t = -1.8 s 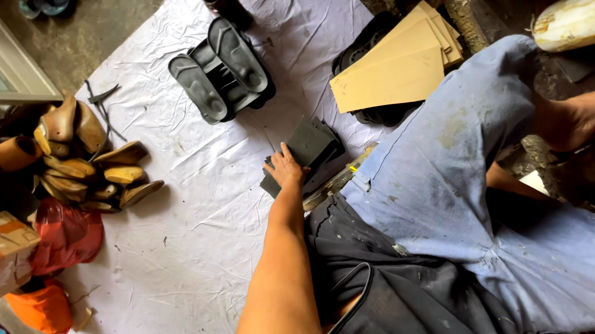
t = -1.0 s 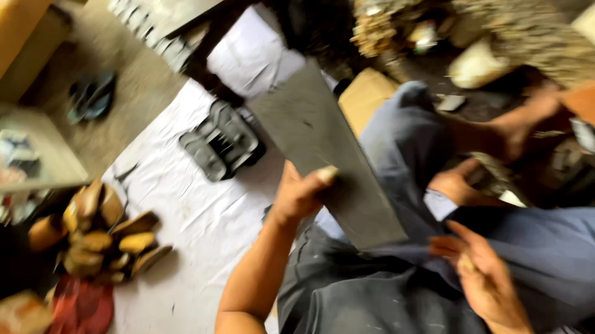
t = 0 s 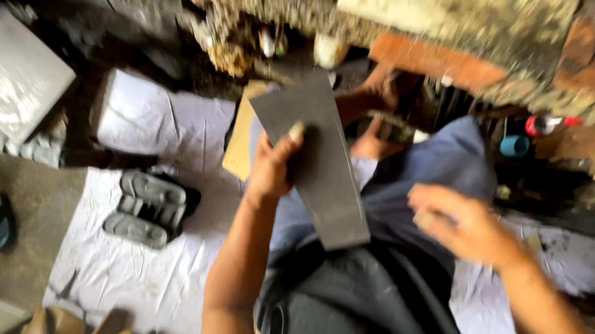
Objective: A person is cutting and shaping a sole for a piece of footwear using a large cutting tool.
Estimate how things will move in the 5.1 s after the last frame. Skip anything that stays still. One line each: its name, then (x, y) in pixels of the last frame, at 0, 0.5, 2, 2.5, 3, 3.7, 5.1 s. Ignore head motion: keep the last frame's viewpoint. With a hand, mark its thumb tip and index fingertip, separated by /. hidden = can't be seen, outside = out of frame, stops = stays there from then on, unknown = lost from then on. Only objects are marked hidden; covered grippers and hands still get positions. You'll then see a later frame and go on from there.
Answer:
grey rubber sole sheet: (314, 158) (301, 149) (307, 167) (312, 172) (423, 164) (428, 144) (421, 135)
broad-bladed cutting knife: hidden hidden outside outside outside (474, 169) (477, 156)
left hand: (300, 136)/(298, 119) (276, 124)/(272, 106) (299, 156)/(299, 128) (306, 141)/(310, 131) (437, 127)/(426, 125) (437, 117)/(433, 113) (434, 109)/(434, 107)
right hand: (414, 232)/(402, 213) (425, 196)/(415, 182) outside outside outside (481, 212)/(486, 190) (503, 207)/(500, 177)

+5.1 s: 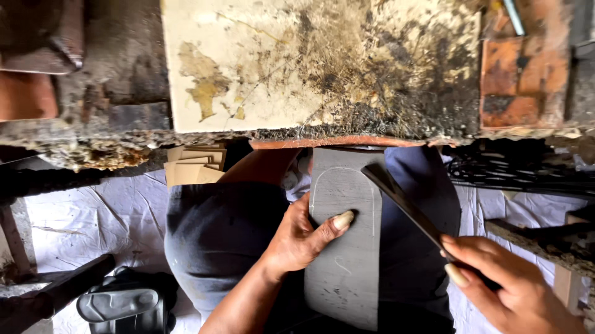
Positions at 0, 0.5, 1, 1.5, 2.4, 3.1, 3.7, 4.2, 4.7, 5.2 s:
grey rubber sole sheet: (344, 239) (344, 220) (339, 212) (339, 213) (304, 267) (279, 194) (279, 188) (276, 176) (256, 182) (340, 287)
broad-bladed cutting knife: (416, 216) (435, 249) (441, 252) (434, 245) (430, 268) (398, 231) (406, 230) (421, 227) (437, 224) (455, 221)
left hand: (344, 219)/(348, 193) (354, 208)/(366, 189) (348, 204)/(363, 184) (348, 204)/(356, 192) outside (326, 190)/(305, 163) (329, 191)/(307, 166) (333, 187)/(329, 169) (321, 188)/(318, 167) outside/(374, 287)
right hand: (458, 277)/(446, 244) (452, 301)/(454, 280) (473, 303)/(462, 272) (465, 304)/(457, 268) (447, 330)/(448, 303) (411, 290)/(410, 261) (418, 284)/(421, 261) unknown

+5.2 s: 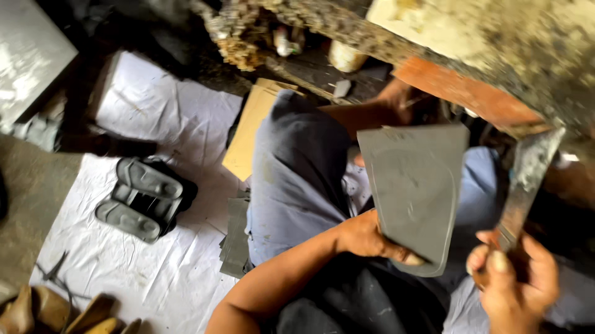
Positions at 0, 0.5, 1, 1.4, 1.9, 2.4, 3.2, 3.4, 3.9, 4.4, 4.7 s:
grey rubber sole sheet: (415, 193) (431, 235) (445, 182) (450, 161) (459, 142) (459, 137) (446, 148) (439, 154) (466, 152) (451, 140) (452, 131)
broad-bladed cutting knife: (521, 199) (508, 223) (497, 239) (477, 227) (474, 231) (481, 209) (498, 166) (489, 174) (492, 226) (483, 260) (497, 233)
left hand: (412, 255)/(423, 226) (422, 257)/(437, 230) (444, 166)/(444, 153) (443, 150)/(443, 140) (453, 142)/(452, 135) (452, 143)/(450, 139) (442, 147)/(442, 144) (437, 146)/(440, 138) (465, 149)/(454, 157) (457, 152)/(457, 156) (456, 147)/(462, 146)
right hand: (499, 248)/(520, 231) (454, 263)/(472, 270) (501, 287)/(508, 267) (480, 277)/(488, 260) (473, 283)/(482, 258) (488, 259)/(497, 237) (548, 221)/(542, 190) (523, 236)/(522, 209) (492, 274)/(505, 260) outside/(505, 299) (509, 294)/(523, 257)

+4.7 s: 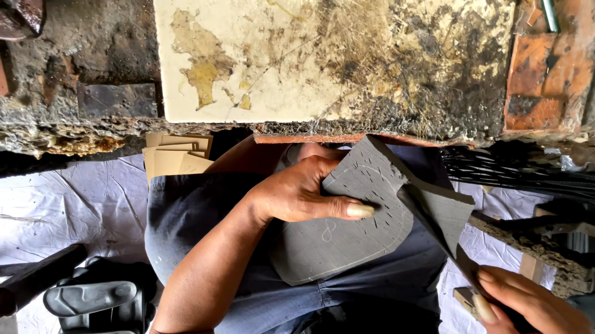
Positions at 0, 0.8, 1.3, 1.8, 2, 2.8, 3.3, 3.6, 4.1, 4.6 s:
grey rubber sole sheet: (344, 218) (338, 218) (317, 316) (309, 228) (296, 188) (297, 184) (297, 187) (298, 188) (294, 187) (284, 183)
broad-bladed cutting knife: (446, 241) (437, 208) (433, 283) (433, 268) (403, 242) (407, 241) (422, 242) (424, 239) (439, 228) (417, 197)
left hand: (362, 214)/(370, 198) (354, 215)/(369, 197) outside/(331, 295) (351, 259)/(342, 229) (346, 212)/(338, 191) (345, 205)/(333, 177) (348, 211)/(339, 184) (348, 209)/(338, 184) (346, 209)/(341, 188) (333, 204)/(336, 183)
right hand: (479, 309)/(479, 267) (493, 273)/(488, 240) outside/(465, 327) (442, 325)/(448, 306) (420, 304)/(425, 283) (419, 292)/(420, 276) (445, 307)/(438, 279) (457, 302)/(455, 282) (496, 286)/(480, 263) (496, 252)/(485, 247)

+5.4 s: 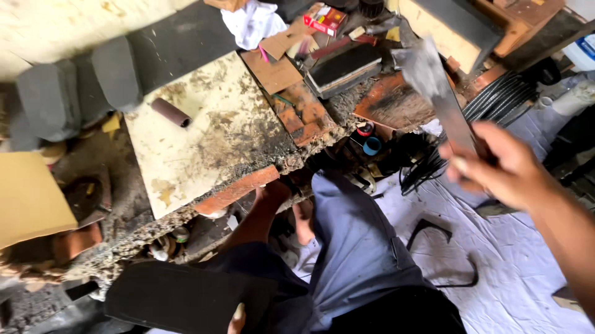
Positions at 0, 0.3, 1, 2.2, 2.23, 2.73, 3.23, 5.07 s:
grey rubber sole sheet: hidden hidden (211, 306) (204, 312) (199, 310) (204, 307) (208, 304) hidden
broad-bladed cutting knife: (448, 111) (357, 83) (370, 71) (357, 86) (369, 72) (365, 83) (356, 95) (447, 69)
right hand: (456, 168)/(443, 151) (386, 102)/(374, 85) (383, 109)/(371, 97) (388, 104)/(378, 87) (389, 100)/(380, 84) (384, 109)/(376, 90) (373, 98)/(393, 103) (461, 94)/(456, 71)

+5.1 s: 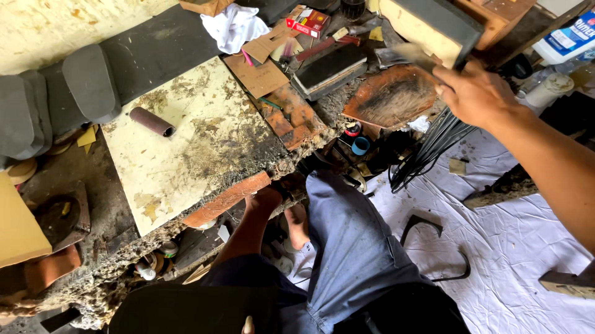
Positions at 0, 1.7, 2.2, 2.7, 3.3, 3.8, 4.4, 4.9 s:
grey rubber sole sheet: hidden (192, 295) (165, 317) (188, 298) (237, 266) (280, 241) stops
broad-bladed cutting knife: (426, 63) hidden (319, 259) (327, 257) (336, 248) (396, 266) (394, 272) (406, 283)

